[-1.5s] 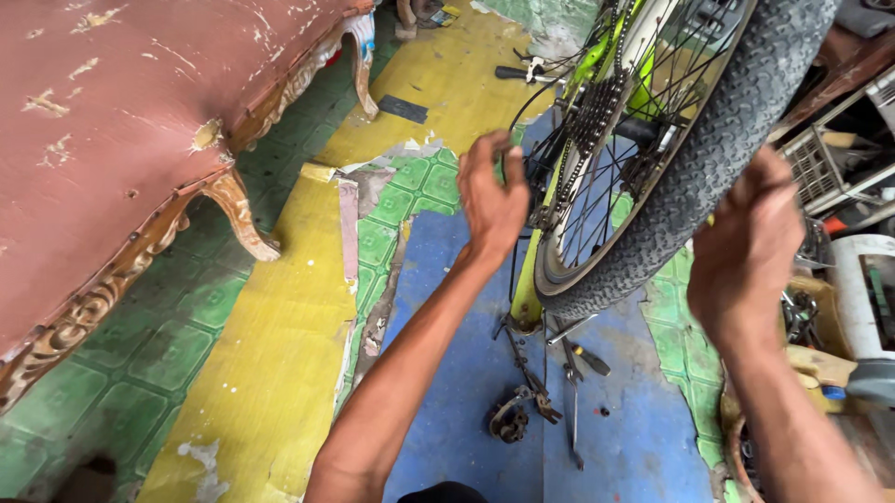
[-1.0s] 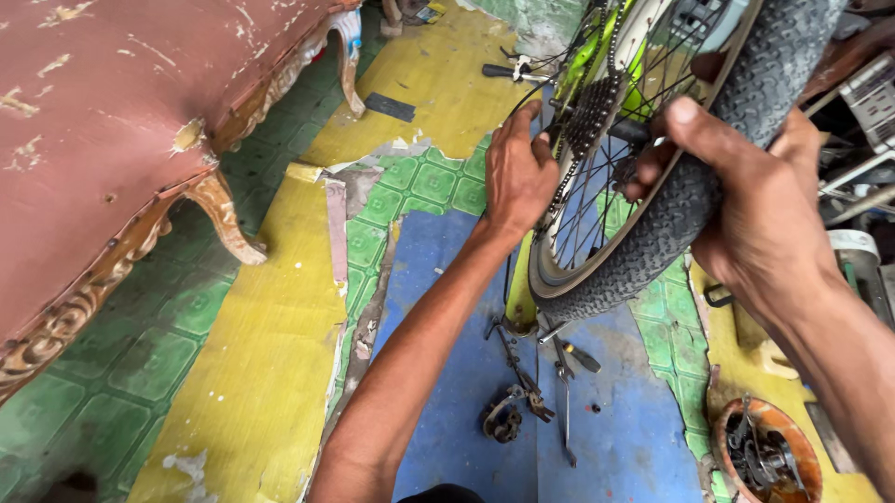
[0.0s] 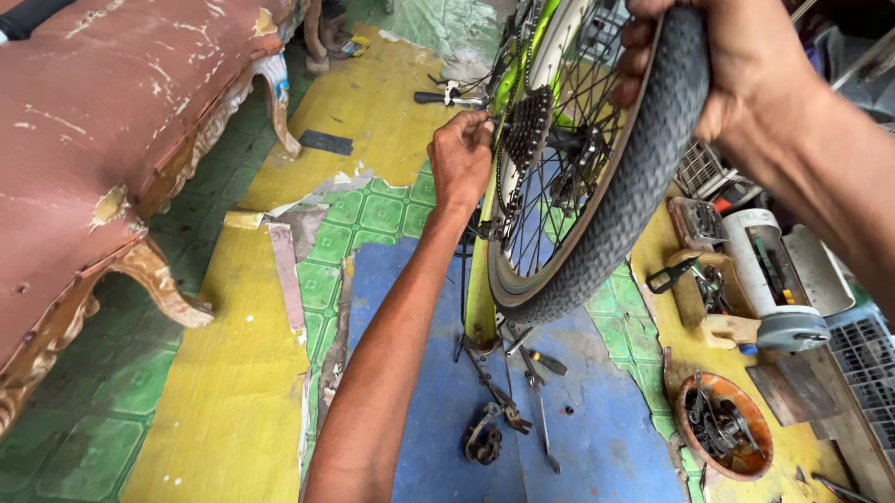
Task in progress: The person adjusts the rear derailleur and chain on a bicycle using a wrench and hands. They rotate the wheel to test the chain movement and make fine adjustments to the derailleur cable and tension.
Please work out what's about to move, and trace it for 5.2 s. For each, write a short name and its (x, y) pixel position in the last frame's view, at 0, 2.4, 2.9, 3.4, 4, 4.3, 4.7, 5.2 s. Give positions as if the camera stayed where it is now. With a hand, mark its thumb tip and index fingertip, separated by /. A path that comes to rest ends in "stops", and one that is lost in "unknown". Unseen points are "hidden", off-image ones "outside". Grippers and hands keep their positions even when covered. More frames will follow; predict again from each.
bicycle rear wheel with knobby tire: (594, 147) hidden hidden (604, 177) (557, 172) (659, 190) (673, 201) (670, 211)
left hand: (488, 124)/(487, 115) (502, 114)/(508, 106) (499, 123)/(498, 121) (514, 143)/(512, 132) (558, 131)/(542, 121) (778, 105)/(723, 75) (791, 179)/(758, 112) (779, 191)/(758, 129)

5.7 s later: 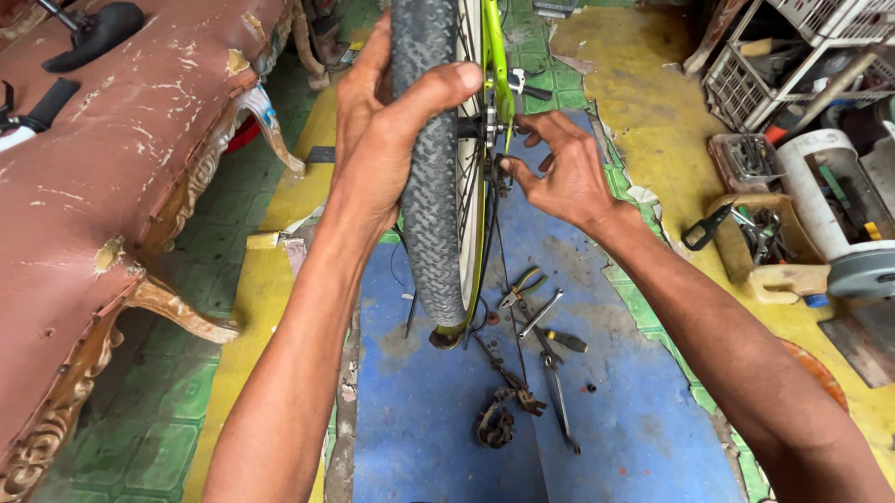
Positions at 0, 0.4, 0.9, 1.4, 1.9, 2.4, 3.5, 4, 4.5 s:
bicycle rear wheel with knobby tire: (436, 140) (427, 154) (421, 159) (418, 169) (406, 174) (459, 134) (462, 135) (456, 130) (456, 120)
left hand: (463, 81)/(447, 13) (461, 113)/(428, 18) (456, 159)/(424, 59) (456, 155)/(399, 54) (434, 166)/(382, 56) (354, 163)/(334, 123) (353, 163)/(357, 128) (349, 147)/(352, 131) (347, 143)/(350, 124)
right hand: (510, 164)/(518, 117) (504, 164)/(514, 126) (505, 168)/(513, 137) (512, 162)/(512, 139) (513, 167)/(507, 141) (496, 173)/(511, 153) (500, 179)/(506, 160) (491, 178)/(500, 158) (480, 169)/(498, 153)

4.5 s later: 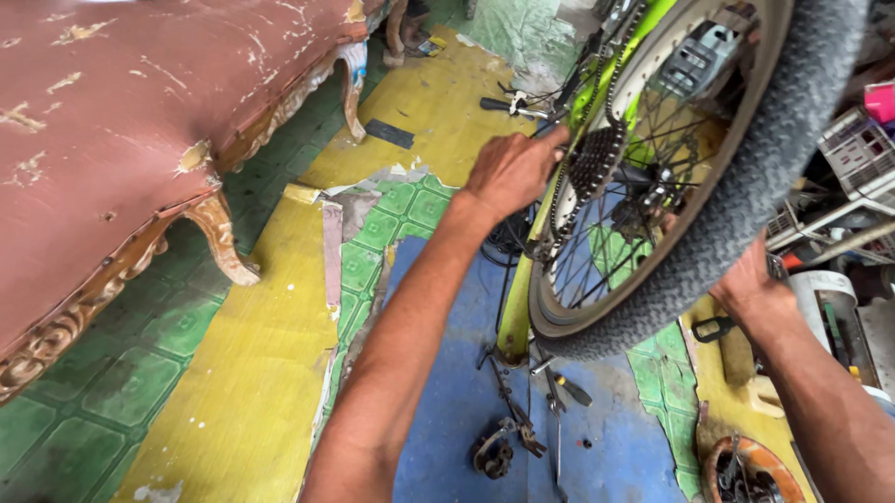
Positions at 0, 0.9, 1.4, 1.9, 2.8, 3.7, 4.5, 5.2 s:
bicycle rear wheel with knobby tire: (678, 175) (672, 181) (662, 187) (663, 186) (665, 193) (631, 191) (799, 252) (713, 244)
left hand: (556, 156)/(562, 138) (551, 164)/(556, 137) (538, 165)/(554, 139) (505, 169)/(507, 172) (530, 199)/(520, 195) (616, 176)/(604, 148) (725, 275)/(716, 257) (576, 314)/(554, 277)
right hand: (669, 224)/(688, 215) (664, 227)/(689, 211) (666, 233)/(678, 215) (670, 241)/(680, 223) (663, 241)/(674, 228) (668, 240)/(678, 224) (708, 258)/(727, 249) (700, 263)/(720, 249)

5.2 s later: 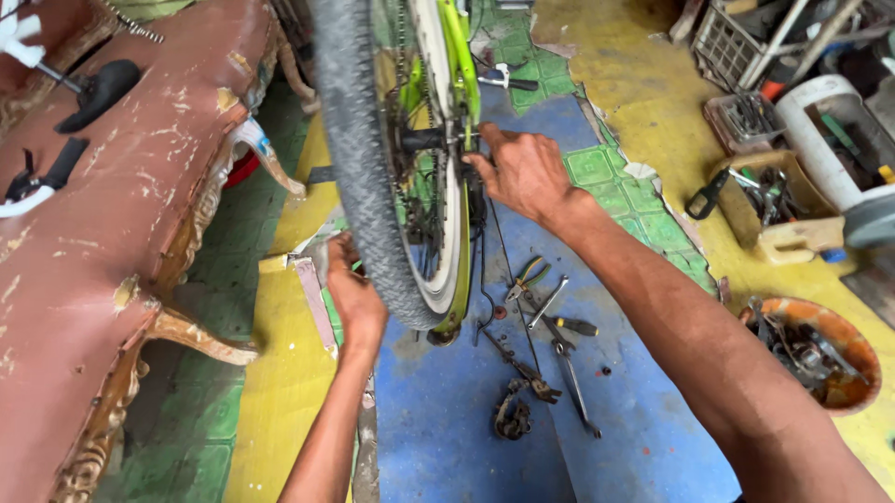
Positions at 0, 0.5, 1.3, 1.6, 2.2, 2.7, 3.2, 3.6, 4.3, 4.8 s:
bicycle rear wheel with knobby tire: (394, 147) (394, 147) (332, 183) (348, 181) (363, 177) (374, 168) (377, 178) stops
thin black fender stay rod: hidden hidden hidden (455, 258) (455, 258) (467, 252) (468, 256) (474, 238) (469, 206) (460, 224)
thin black fender stay rod: hidden hidden (358, 227) (358, 227) (358, 227) (358, 227) (358, 227) (394, 269) (379, 240) (378, 258)
left hand: (392, 247)/(361, 227) (388, 264)/(359, 241) (257, 314)/(285, 263) (319, 310)/(323, 260) (379, 300)/(347, 253) (411, 281)/(361, 245) (362, 271)/(344, 253) (389, 265)/(384, 254) (367, 239)/(367, 230) (367, 246)/(368, 242)
right hand: (471, 157)/(488, 136) (494, 164)/(500, 155) (442, 162)/(437, 145) (449, 161)/(451, 148) (479, 234)/(475, 228) (464, 214)/(466, 221) (468, 226)/(468, 233) (474, 224)/(473, 227) (469, 190)/(466, 202) (464, 190)/(465, 200)

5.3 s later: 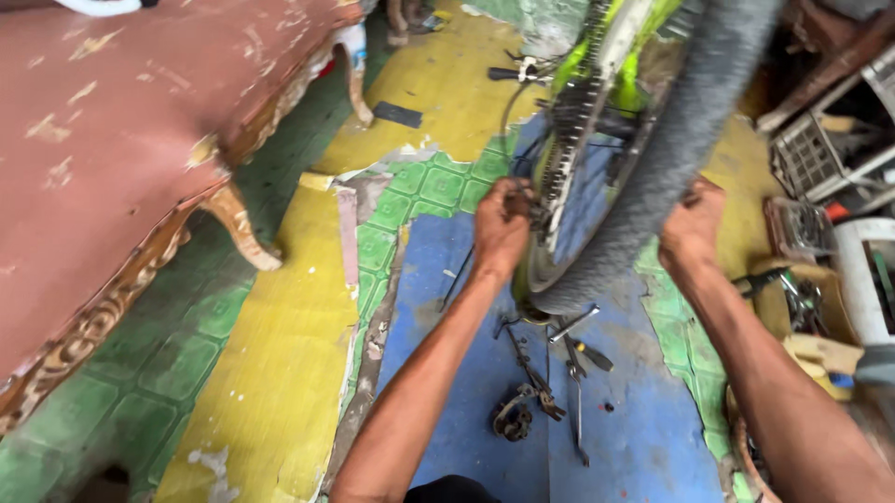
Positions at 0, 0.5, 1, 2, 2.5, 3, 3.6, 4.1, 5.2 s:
thin black fender stay rod: hidden hidden hidden (612, 211) (611, 215) (615, 221) (583, 232) stops
thin black fender stay rod: (508, 208) (501, 202) hidden hidden (554, 94) (535, 129) hidden hidden hidden
left hand: (517, 204)/(530, 182) (507, 196)/(515, 181) (499, 193)/(504, 180) (576, 84)/(569, 85) (573, 103)/(551, 77) (555, 143)/(537, 117) (557, 219)/(551, 185) (503, 279)/(490, 248) (523, 356)/(519, 342)
right hand: (654, 183)/(651, 177) (643, 176)/(649, 172) (643, 184)/(638, 179) (646, 172)/(647, 191) (648, 180)/(641, 191) (652, 192)/(649, 190) (630, 276)/(622, 279) (587, 349)/(585, 348) (615, 410)/(617, 407)

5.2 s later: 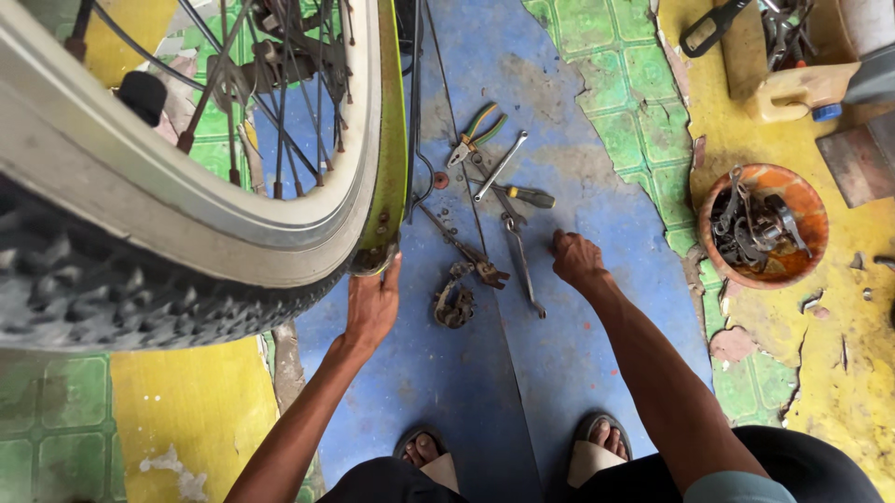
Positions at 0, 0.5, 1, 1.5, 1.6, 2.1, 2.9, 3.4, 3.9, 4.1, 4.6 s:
bent black metal rod: (427, 168) (427, 168) (427, 168) (418, 159) (416, 159) (415, 150) (423, 111) (413, 1) outside stops
left hand: (399, 253)/(393, 234) (407, 258)/(406, 243) (405, 257)/(404, 243) (395, 261)/(391, 251) (395, 261)/(389, 250) (392, 256)/(388, 238) (439, 357)/(432, 306) (450, 372)/(413, 293) (460, 333)/(397, 251) (467, 281)/(388, 189) (461, 205)/(382, 118)
right hand: (551, 247)/(554, 242) (514, 246)/(521, 240) (493, 216)/(495, 211) (422, 184)/(426, 165) (419, 180)/(422, 165) (421, 168)/(415, 164) (443, 101)/(438, 102) (451, 7)/(453, 1) outside outside outside

